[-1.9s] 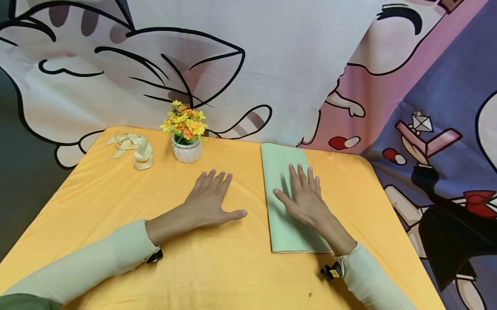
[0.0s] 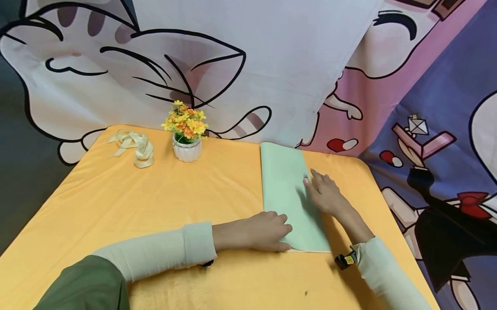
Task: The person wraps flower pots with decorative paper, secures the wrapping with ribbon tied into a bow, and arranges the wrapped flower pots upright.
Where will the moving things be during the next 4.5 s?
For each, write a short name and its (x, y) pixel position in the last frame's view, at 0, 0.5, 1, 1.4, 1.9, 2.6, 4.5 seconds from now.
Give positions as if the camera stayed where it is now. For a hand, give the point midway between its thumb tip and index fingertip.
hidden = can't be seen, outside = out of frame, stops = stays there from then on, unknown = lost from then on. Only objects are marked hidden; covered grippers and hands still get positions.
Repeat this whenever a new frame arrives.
green and cream wrapping paper: (293, 196) (293, 196) (291, 195) (291, 196) (292, 197) (290, 196) (260, 196)
left hand: (284, 243) (280, 238) (274, 240) (272, 241) (271, 242) (262, 233) (254, 280)
right hand: (308, 175) (319, 184) (314, 187) (307, 187) (298, 186) (297, 191) (293, 188)

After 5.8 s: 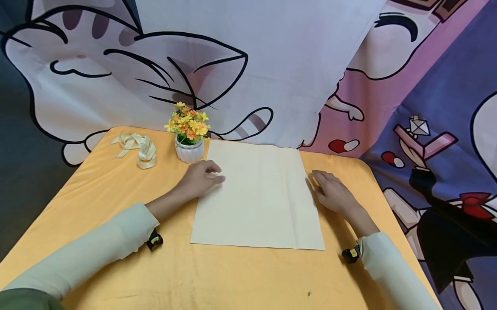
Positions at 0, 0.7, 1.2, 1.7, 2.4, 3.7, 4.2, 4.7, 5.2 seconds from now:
white pot of yellow flowers: (189, 138) (189, 138) (189, 137) (189, 137) (189, 137) (213, 138) (237, 145) (264, 152) (280, 158)
left hand: (221, 175) (185, 150) (185, 145) (187, 142) (187, 141) (208, 147) (233, 153) (258, 160) (269, 163)
right hand: (313, 183) (294, 215) (292, 218) stops

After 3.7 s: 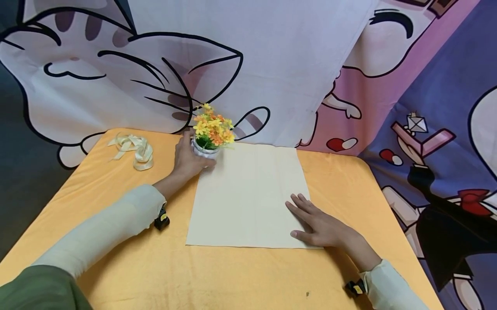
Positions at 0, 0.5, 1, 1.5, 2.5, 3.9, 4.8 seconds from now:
white pot of yellow flowers: (209, 139) (234, 145) (261, 152) (277, 158) (294, 174) (292, 172) (287, 172)
left hand: (205, 147) (230, 153) (255, 160) (266, 163) (281, 170) (272, 171) (214, 168)

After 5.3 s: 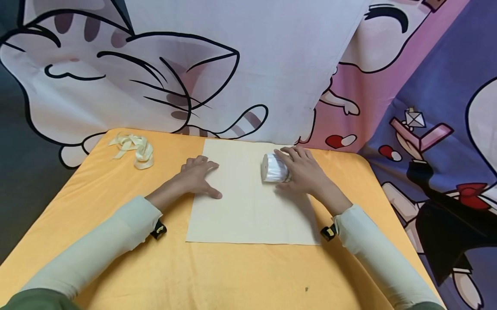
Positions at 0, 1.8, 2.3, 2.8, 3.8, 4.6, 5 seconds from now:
green and cream wrapping paper: (251, 191) (252, 190) (262, 191) (271, 192) (274, 191) (276, 191) (287, 183)
white pot of yellow flowers: (280, 169) (281, 174) (281, 173) (283, 173) (282, 175) (289, 178) hidden
left hand: (218, 180) (219, 151) unknown
right hand: (276, 169) (277, 175) (276, 175) (277, 175) (278, 176) (275, 138) (297, 159)

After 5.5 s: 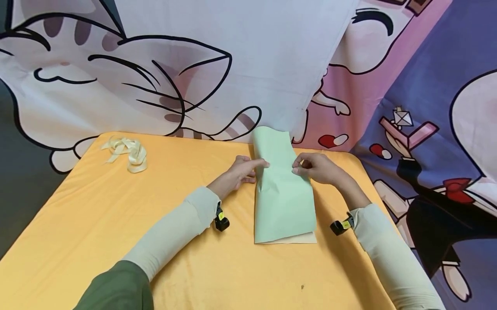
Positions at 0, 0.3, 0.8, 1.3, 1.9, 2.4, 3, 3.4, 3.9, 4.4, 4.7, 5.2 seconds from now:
green and cream wrapping paper: (283, 186) (283, 187) (282, 189) (281, 192) (282, 194) (279, 194) (281, 184) (282, 182) (280, 172) (273, 170) stops
white pot of yellow flowers: hidden hidden hidden hidden hidden (298, 173) (292, 177) (293, 176) (284, 161) (273, 157) stops
left hand: (258, 162) (258, 161) (257, 160) (257, 160) (273, 156) (272, 162) (273, 163) (272, 163) (267, 168) (260, 175) (260, 174) (261, 169)
right hand: (294, 170) (281, 161) (264, 164) (269, 171) (270, 170) (272, 179) (270, 196) (263, 198) (275, 192) (277, 181) (277, 176) (278, 176)

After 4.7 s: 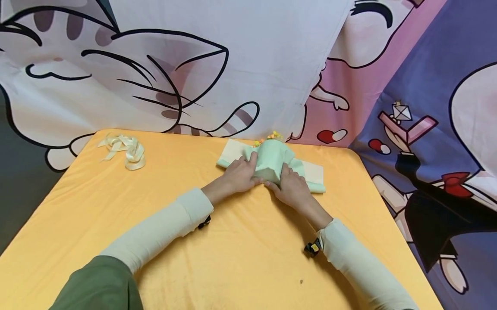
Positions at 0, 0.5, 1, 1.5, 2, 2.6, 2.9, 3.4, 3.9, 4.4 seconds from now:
green and cream wrapping paper: (271, 166) (271, 166) (270, 165) (242, 164) (227, 166) (227, 170) (226, 169) stops
white pot of yellow flowers: (272, 153) (271, 154) (271, 152) (241, 151) (225, 152) (226, 149) stops
left hand: (259, 170) (259, 165) (257, 166) (231, 166) (216, 169) (217, 170) (214, 164) unknown
right hand: (276, 172) (277, 172) (275, 171) (249, 168) (234, 173) (222, 156) (223, 156) (220, 157) stops

